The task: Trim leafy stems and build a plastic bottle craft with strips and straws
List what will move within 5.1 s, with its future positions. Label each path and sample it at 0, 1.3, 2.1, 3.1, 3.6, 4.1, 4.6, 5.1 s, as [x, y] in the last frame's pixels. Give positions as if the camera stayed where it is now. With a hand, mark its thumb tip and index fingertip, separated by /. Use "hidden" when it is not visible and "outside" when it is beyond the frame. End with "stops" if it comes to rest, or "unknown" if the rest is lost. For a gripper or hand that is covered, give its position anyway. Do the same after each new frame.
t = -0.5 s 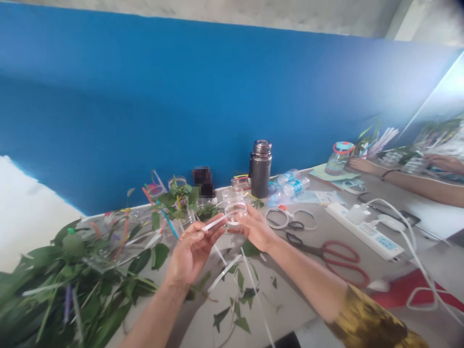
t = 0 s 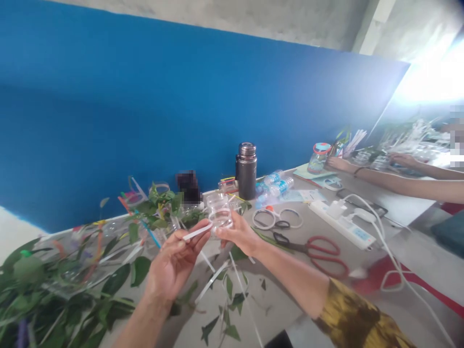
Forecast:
clear plastic bottle section: [219, 212] [243, 198] [228, 200] [207, 224] [198, 224] [202, 222] [203, 225] [212, 217]
right hand: [216, 228]/[215, 215] [255, 188]/[226, 199] [234, 213]/[225, 206] [212, 247]/[209, 218] [209, 247]/[211, 223] [208, 244]/[215, 223] [216, 234]/[210, 226] [213, 243]/[212, 221]

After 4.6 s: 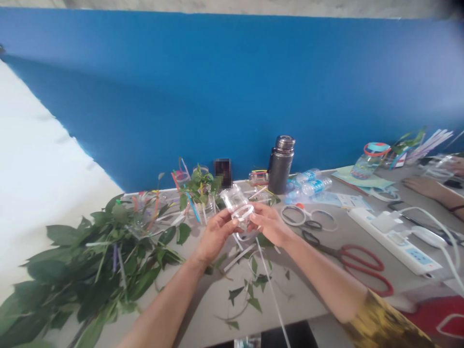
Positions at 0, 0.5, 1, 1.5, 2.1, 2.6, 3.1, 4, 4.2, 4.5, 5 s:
clear plastic bottle section: [238, 205] [246, 200] [247, 204] [245, 205] [241, 205] [240, 207] [245, 200] [252, 182] [251, 173] stops
white tape backing strip: [244, 212] [246, 215] [246, 218] [243, 220] [241, 221] [240, 221] [244, 213] [236, 195] [235, 188] [236, 187] [237, 194]
left hand: [239, 220]/[242, 207] [238, 216]/[235, 212] [235, 216]/[238, 217] [232, 216]/[235, 217] [232, 216]/[231, 216] [232, 217]/[231, 219] [238, 215]/[235, 218] [227, 199]/[224, 201] [228, 193]/[223, 196] [224, 192]/[221, 194] [229, 198]/[229, 199]
right hand: [250, 215]/[243, 207] [246, 222]/[245, 204] [240, 225]/[247, 207] [235, 226]/[248, 209] [232, 229]/[247, 207] [233, 228]/[246, 207] [242, 217]/[242, 205] [261, 186]/[253, 191] [260, 177]/[252, 181] stops

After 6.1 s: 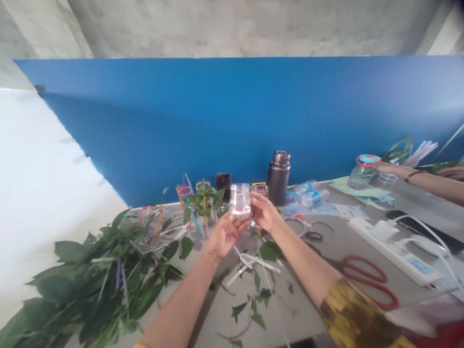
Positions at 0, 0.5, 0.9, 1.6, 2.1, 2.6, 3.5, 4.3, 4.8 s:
white tape backing strip: [245, 217] [275, 226] [282, 265] stops
clear cut bottle top: [250, 225] [250, 225] [250, 225] [250, 225] [250, 225] [250, 217] [250, 208] [256, 210] [271, 219]
left hand: [237, 215]/[240, 209] [237, 214]/[224, 210] [237, 215]/[235, 213] [226, 214]/[227, 213] [226, 215]/[229, 216] [223, 213]/[226, 212] [222, 215]/[232, 211] [224, 215]/[231, 212] [228, 218]/[237, 216]
right hand: [251, 200]/[251, 195] [268, 201]/[265, 196] [263, 190]/[263, 195] [268, 197]/[269, 203] [261, 202]/[264, 202] [242, 218]/[237, 216] [255, 199]/[251, 199] [258, 223]/[247, 198] [275, 220]/[268, 214]

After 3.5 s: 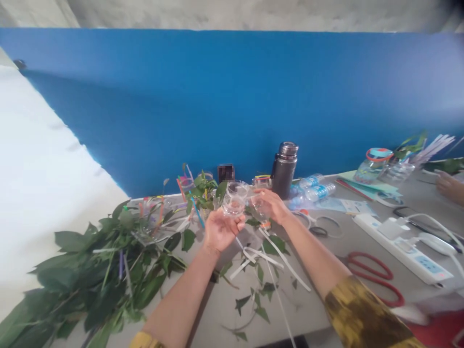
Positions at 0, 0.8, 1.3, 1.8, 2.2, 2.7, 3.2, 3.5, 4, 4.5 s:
clear plastic bottle section: [235, 198] [236, 198] [242, 201] [236, 195] [242, 204] [245, 215] [243, 212] [239, 213] [240, 210] [236, 208]
clear cut bottle top: [258, 206] [262, 206] [277, 215] [282, 219] [287, 213] [284, 216] stops
left hand: [225, 210]/[235, 206] [227, 210]/[235, 207] [231, 213]/[240, 211] [223, 207]/[235, 202] [231, 215]/[241, 211] [234, 223]/[245, 220] [234, 220]/[241, 219] [231, 219]/[241, 218] [233, 221]/[239, 218] [229, 217]/[239, 219]
right hand: [259, 194]/[255, 193] [263, 219]/[252, 192] [280, 216]/[272, 209] [287, 229]/[280, 216] [289, 225]/[282, 206] [246, 242]/[242, 220] [235, 231]/[238, 220] [235, 235]/[235, 213] [238, 225]/[238, 218] [238, 225]/[238, 215]

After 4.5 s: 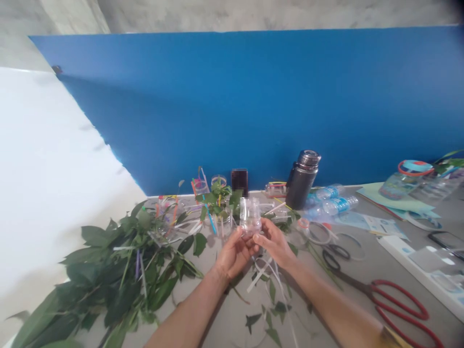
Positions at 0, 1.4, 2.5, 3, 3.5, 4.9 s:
clear plastic bottle section: [250, 217] [259, 213] [257, 213] [257, 213] [257, 213] [272, 203]
left hand: [242, 225]/[252, 228] [179, 223]/[182, 226] unknown
right hand: [253, 235]/[252, 223] [261, 230]/[260, 212] [259, 232]/[257, 214] [258, 232]/[257, 214] [259, 232]/[256, 215] [274, 216]/[267, 208]

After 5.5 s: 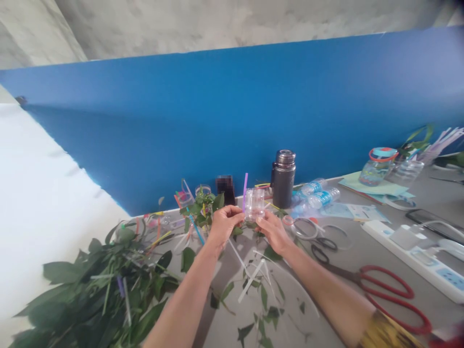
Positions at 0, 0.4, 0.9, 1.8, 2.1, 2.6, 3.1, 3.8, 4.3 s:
clear plastic bottle section: [254, 204] [254, 205] [254, 206] [251, 207] [252, 207] [251, 209] [248, 213] [245, 219] [245, 220]
purple straw: [245, 192] [244, 194] [244, 194] [238, 194] [239, 195] [241, 199] [236, 203] [231, 210] [233, 207]
left hand: [248, 214]/[243, 214] [245, 215]/[244, 217] [243, 213]/[244, 210] [241, 206]/[242, 199] [241, 206]/[242, 200] [251, 225]/[240, 205] [244, 230]/[235, 217] [238, 233]/[235, 221] [239, 233]/[236, 220]
right hand: [256, 218]/[252, 212] [254, 221]/[252, 213] [254, 219]/[252, 213] [249, 225]/[253, 212] [248, 225]/[253, 212] [247, 227]/[251, 214] [242, 235]/[249, 212] [240, 239]/[246, 224] [241, 239]/[249, 212]

